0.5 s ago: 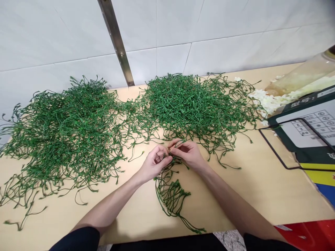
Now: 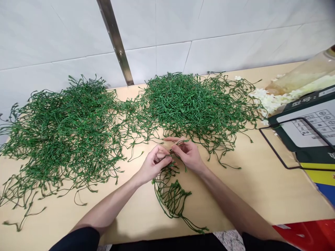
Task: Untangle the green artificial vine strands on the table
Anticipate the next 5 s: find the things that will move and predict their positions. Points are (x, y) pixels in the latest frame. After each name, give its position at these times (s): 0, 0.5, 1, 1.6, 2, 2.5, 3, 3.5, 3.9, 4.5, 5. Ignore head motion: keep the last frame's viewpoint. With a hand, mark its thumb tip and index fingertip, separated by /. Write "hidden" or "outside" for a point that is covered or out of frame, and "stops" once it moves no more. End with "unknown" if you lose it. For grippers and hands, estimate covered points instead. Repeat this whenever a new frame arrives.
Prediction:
green artificial vine strand: (169, 191) (168, 193) (168, 195) (169, 201) (170, 195) (170, 194) (169, 191) (168, 189) (168, 190) (168, 195) (169, 198)
left hand: (173, 158)/(167, 155) (175, 158)/(173, 162) (172, 157)/(173, 170) (176, 166)/(175, 177) (166, 153)/(171, 160) (168, 153)/(168, 146) (161, 146)/(155, 147) (166, 151)/(164, 151) (168, 153)/(166, 149) (170, 153)/(170, 166) (168, 156)/(170, 170)
right hand: (170, 146)/(168, 146) (171, 151)/(172, 153) (169, 149)/(161, 149) (181, 140)/(181, 141) (187, 136)/(178, 136) (177, 143)/(175, 139) (168, 158)/(171, 140) (165, 154)/(162, 156) (169, 150)/(168, 150) (170, 149)/(172, 153) (170, 149)/(179, 152)

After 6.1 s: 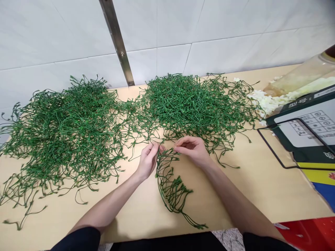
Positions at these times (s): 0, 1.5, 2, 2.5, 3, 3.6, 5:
green artificial vine strand: (171, 186) (173, 178) (174, 176) (175, 178) (177, 179) (177, 180) (173, 186)
left hand: (158, 144)/(161, 152) (161, 148)/(159, 145) (161, 147)/(159, 143) (168, 152)/(165, 151) (167, 153)/(156, 143) (173, 158)/(164, 158) (169, 156)/(154, 168)
right hand: (174, 150)/(176, 147) (186, 145)/(182, 141) (178, 140)/(171, 140) (168, 159)/(169, 153) (168, 152)/(167, 150) (169, 154)/(167, 152) (168, 147)/(170, 152)

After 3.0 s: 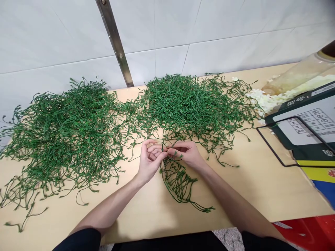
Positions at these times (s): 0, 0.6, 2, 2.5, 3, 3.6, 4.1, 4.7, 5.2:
green artificial vine strand: (176, 179) (176, 180) (173, 185) (173, 188) (170, 189) (174, 195) (178, 195) (177, 177) (176, 180)
left hand: (167, 153)/(155, 143) (172, 158)/(163, 158) (169, 156)/(154, 168) (170, 157)/(160, 168) (172, 160)/(165, 171) (175, 170)/(175, 181) (178, 174)/(164, 181) (163, 148)/(166, 155) (165, 150)/(169, 162)
right hand: (168, 152)/(167, 150) (169, 154)/(167, 152) (167, 148)/(169, 152) (169, 149)/(166, 153) (167, 154)/(164, 156) (172, 143)/(170, 147) (191, 129)/(183, 129) (181, 135)/(173, 133) (167, 149)/(172, 161)

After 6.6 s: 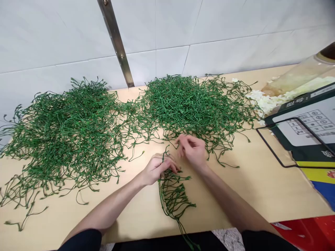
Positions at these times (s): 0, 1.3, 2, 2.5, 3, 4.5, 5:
green artificial vine strand: (172, 192) (175, 174) (177, 174) (175, 170) (175, 169) (162, 193) (163, 196)
left hand: (171, 160)/(178, 177) (164, 148)/(162, 146) (164, 150)/(163, 146) (158, 144)/(155, 142) (159, 144)/(156, 143) (173, 166)/(164, 177) (175, 162)/(174, 179)
right hand: (182, 134)/(176, 142) (175, 141)/(171, 140) (171, 151)/(172, 149) (169, 156)/(172, 152) (174, 146)/(173, 145) (166, 161)/(165, 156) (164, 154)/(168, 157)

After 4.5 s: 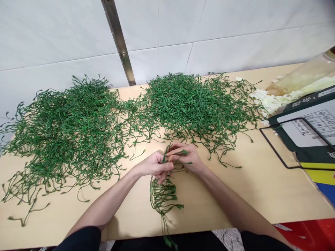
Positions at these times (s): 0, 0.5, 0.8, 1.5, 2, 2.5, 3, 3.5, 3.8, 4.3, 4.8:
green artificial vine strand: (163, 192) (164, 195) (164, 194) (163, 195) (160, 196) (163, 194) (162, 197) (164, 187) (165, 187) (166, 184) (166, 178)
left hand: (175, 165)/(165, 176) (177, 161)/(175, 178) (176, 162)/(172, 178) (175, 163)/(168, 177) (170, 160)/(161, 174) (174, 156)/(168, 176) (176, 166)/(171, 184) (173, 159)/(173, 165) (173, 157)/(172, 160) (172, 153)/(172, 154) (167, 147)/(165, 148)
right hand: (167, 160)/(166, 155) (165, 153)/(169, 156) (167, 149)/(172, 152) (171, 148)/(176, 152) (169, 145)/(170, 148) (168, 144)/(172, 148) (177, 135)/(180, 141) (200, 115)/(231, 86) (207, 119)/(212, 110) (173, 146)/(174, 137) (178, 149)/(171, 139)

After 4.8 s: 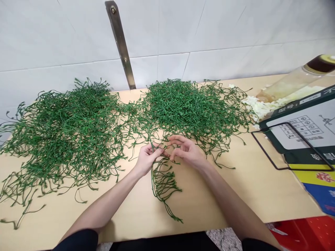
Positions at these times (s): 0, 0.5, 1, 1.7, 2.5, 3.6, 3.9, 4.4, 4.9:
green artificial vine strand: (164, 178) (164, 181) (163, 186) (163, 187) (164, 178) (166, 175) (166, 176) (166, 178) (163, 187)
left hand: (165, 148)/(164, 149) (170, 156)/(167, 160) (176, 166)/(166, 168) (173, 160)/(169, 160) (163, 149)/(160, 153) (167, 154)/(164, 151) (169, 155)/(166, 152) (170, 154)/(165, 153) (165, 150)/(161, 156)
right hand: (175, 150)/(169, 141) (170, 151)/(163, 148) (164, 162)/(162, 154) (197, 129)/(193, 127) (165, 162)/(164, 158) (170, 150)/(169, 150) (168, 154)/(166, 150) (174, 143)/(175, 148) (173, 142)/(176, 149)

